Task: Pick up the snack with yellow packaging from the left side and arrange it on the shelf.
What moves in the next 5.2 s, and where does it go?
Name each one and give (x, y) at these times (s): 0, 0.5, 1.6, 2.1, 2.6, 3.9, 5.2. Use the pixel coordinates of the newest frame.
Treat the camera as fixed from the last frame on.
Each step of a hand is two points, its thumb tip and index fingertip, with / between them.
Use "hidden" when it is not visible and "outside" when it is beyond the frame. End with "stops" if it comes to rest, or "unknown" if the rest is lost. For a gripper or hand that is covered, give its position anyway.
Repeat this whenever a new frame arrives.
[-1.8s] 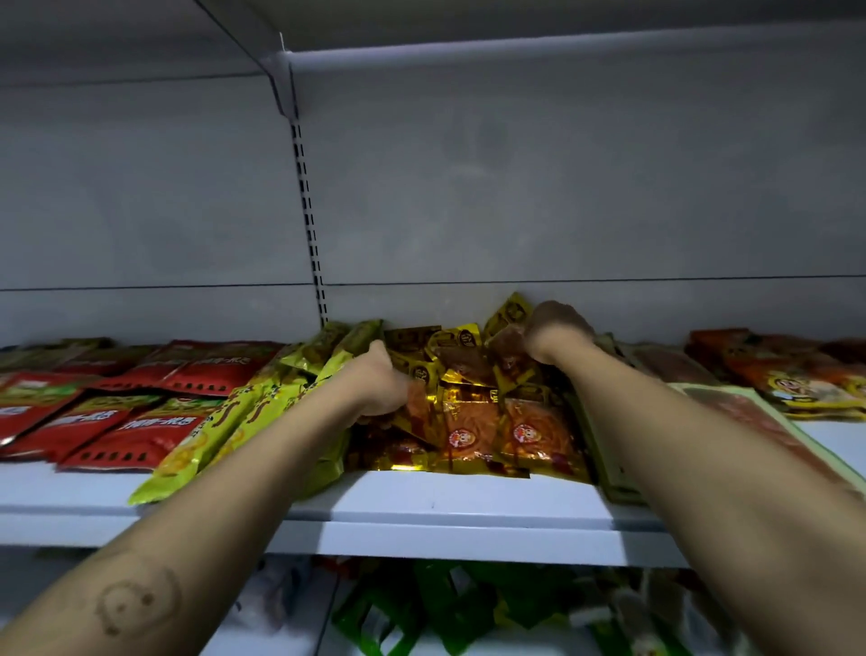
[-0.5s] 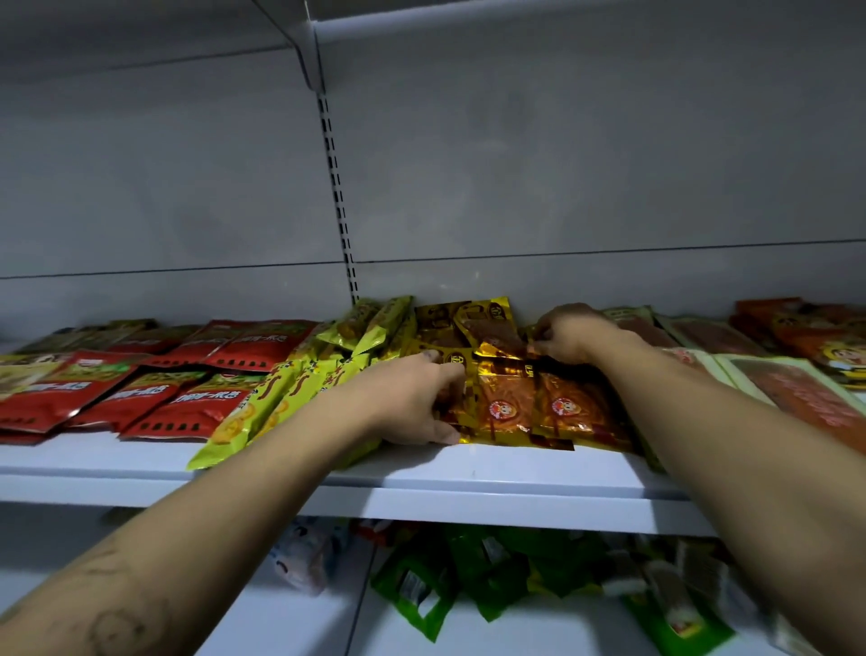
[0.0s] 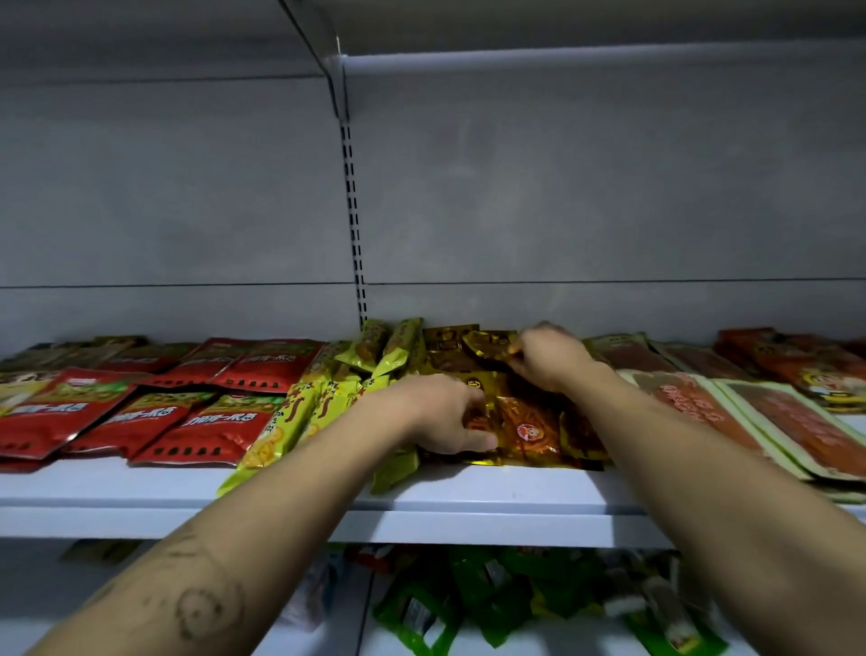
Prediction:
gold foil snack packet: (495, 349) (474, 293) (512, 324) (508, 338) (506, 343) (498, 348) (525, 335)
left hand: (498, 438)/(487, 398) (489, 277)/(503, 290) (496, 366)/(485, 337) (505, 376)/(503, 343) (494, 358)/(492, 350) (510, 379)/(487, 378) (482, 310)/(481, 329)
right hand: (510, 357)/(515, 354) (498, 317)/(487, 312) (516, 344)/(527, 325) (517, 354)/(505, 348) (522, 354)/(508, 352) (497, 362)/(491, 356) (530, 321)/(528, 326)

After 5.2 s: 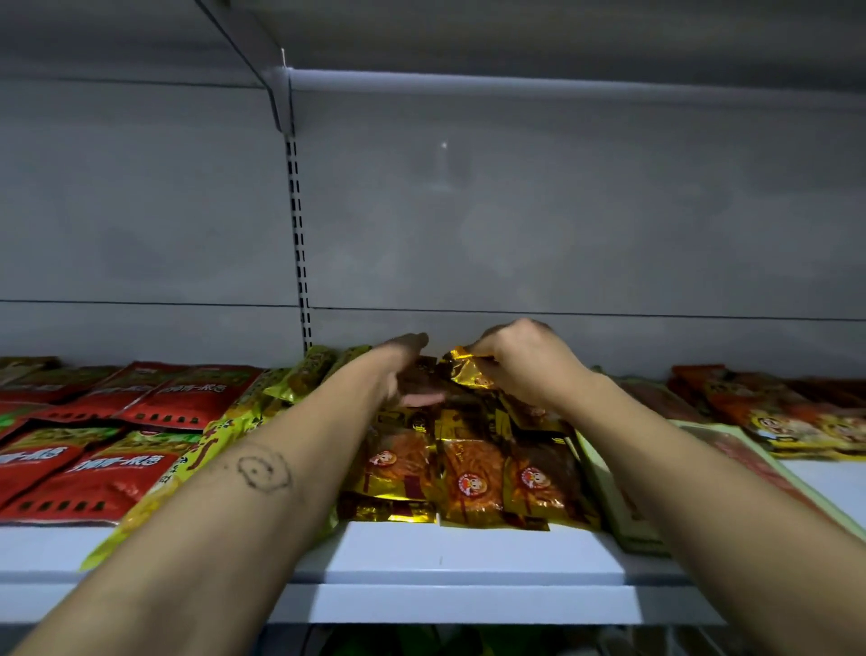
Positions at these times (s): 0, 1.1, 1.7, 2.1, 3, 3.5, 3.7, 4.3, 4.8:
left hand: (428, 342)/(428, 361) (448, 341)/(444, 336) (463, 375)/(461, 359) (466, 392)/(463, 379) (42, 389)/(37, 342) outside outside outside outside
right hand: (476, 356)/(474, 361) (498, 352)/(501, 358) (491, 370)/(495, 369) (499, 359)/(503, 346) (90, 396)/(122, 325) outside outside outside outside

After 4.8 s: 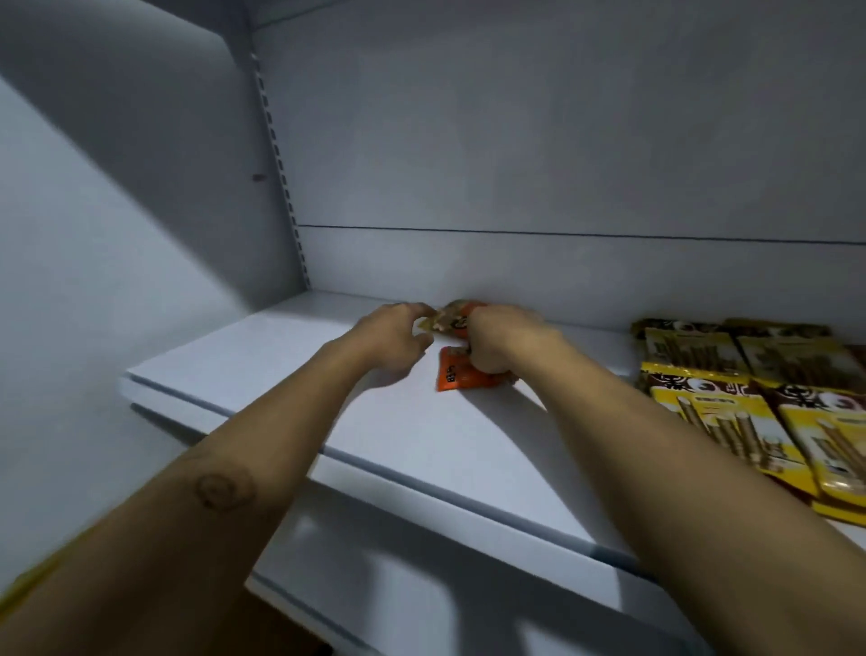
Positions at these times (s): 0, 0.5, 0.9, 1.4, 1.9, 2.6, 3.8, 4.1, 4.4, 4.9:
orange and yellow cartoon snack bag: (453, 319) (461, 327) (463, 327) (467, 336) (469, 338) (445, 275) (590, 292) outside outside hidden
orange and yellow cartoon snack bag: (471, 368) (512, 347) (523, 348) (520, 353) (527, 325) (490, 296) (717, 326) outside hidden hidden
left hand: (429, 336)/(433, 310) (457, 336)/(473, 318) (456, 316)/(450, 314) (452, 333)/(447, 318) (447, 337)/(452, 309) (427, 291)/(435, 275) (582, 265)/(573, 285) outside unknown
right hand: (459, 348)/(467, 331) (516, 327)/(533, 333) (516, 317)/(549, 334) (492, 342)/(540, 321) (504, 314)/(533, 286) (476, 288)/(492, 262) (703, 309)/(728, 270) outside unknown

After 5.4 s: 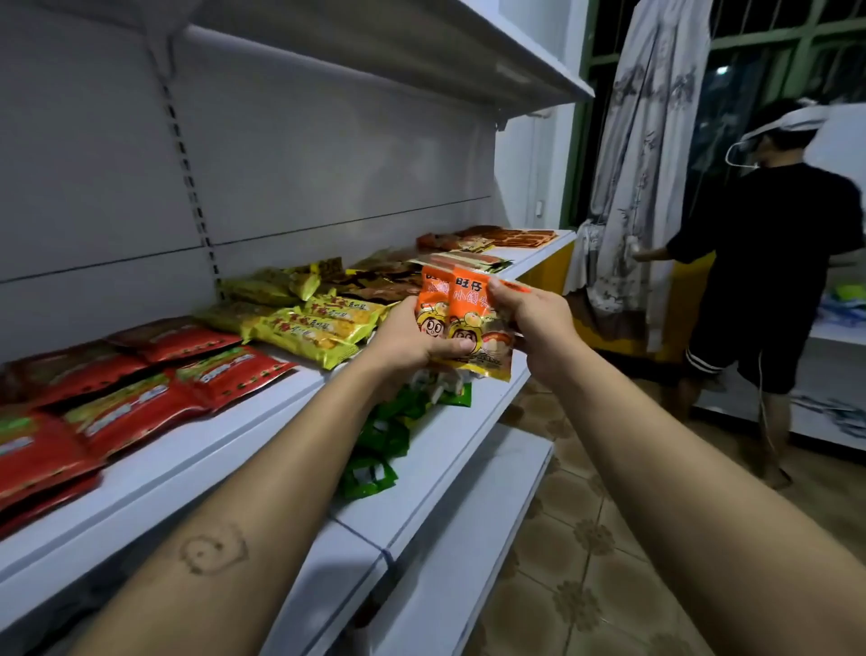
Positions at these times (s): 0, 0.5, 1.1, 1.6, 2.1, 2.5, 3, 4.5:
orange and yellow cartoon snack bag: (434, 311) (481, 257) (556, 232) (524, 212) (505, 233) (514, 244) (511, 247) (507, 247)
orange and yellow cartoon snack bag: (478, 322) (516, 259) (574, 232) (551, 203) (521, 226) (523, 240) (517, 243) (516, 245)
left hand: (478, 349)/(453, 310) (507, 255)/(494, 262) (548, 231)/(544, 227) (507, 207)/(509, 205) (485, 230)/(484, 224) (505, 236)/(489, 228) (504, 251)/(494, 246) (494, 230)/(476, 222)
right hand: (484, 284)/(489, 294) (514, 261)/(520, 261) (572, 231)/(574, 231) (549, 205)/(551, 203) (514, 228)/(511, 216) (514, 236)/(504, 229) (511, 247)/(499, 247) (501, 229)/(484, 217)

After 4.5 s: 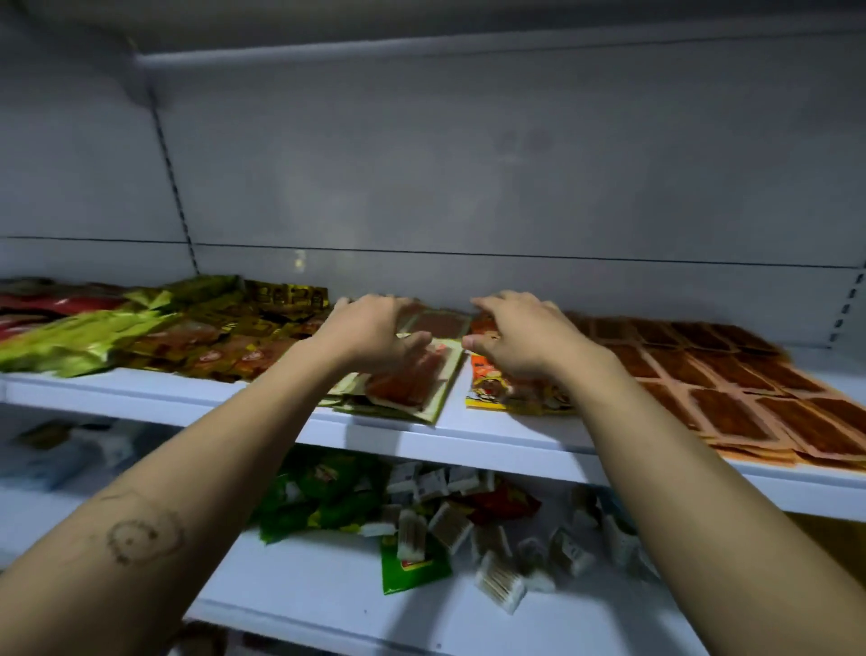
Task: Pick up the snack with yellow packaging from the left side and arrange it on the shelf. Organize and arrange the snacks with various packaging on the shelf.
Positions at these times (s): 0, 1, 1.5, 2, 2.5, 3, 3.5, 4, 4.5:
left hand: (429, 331)/(425, 302) outside outside outside outside outside outside outside outside
right hand: (459, 336)/(469, 297) outside outside outside outside outside outside outside outside

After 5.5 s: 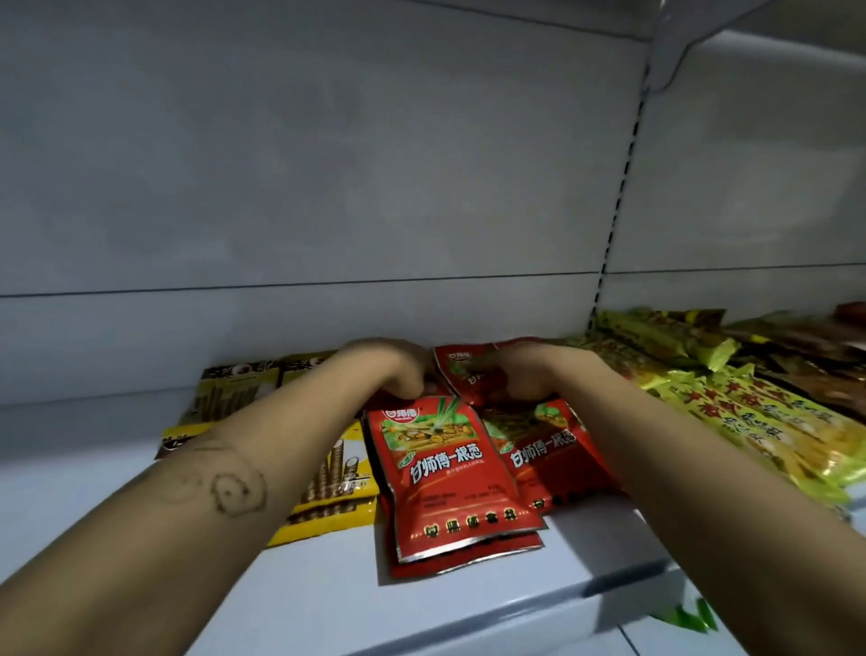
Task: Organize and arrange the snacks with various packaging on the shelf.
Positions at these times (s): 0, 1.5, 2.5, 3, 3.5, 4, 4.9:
left hand: (435, 391)/(439, 375) (507, 527)/(484, 449) (636, 512)/(605, 474) (719, 381)/(667, 345) (650, 332)/(608, 357) (669, 323)/(623, 354) (851, 467)/(764, 399)
right hand: (486, 396)/(466, 364) (553, 487)/(521, 446) (639, 470)/(619, 451) (749, 328)/(733, 300) (676, 328)/(656, 324) (679, 329)/(658, 321) (800, 439)/(747, 402)

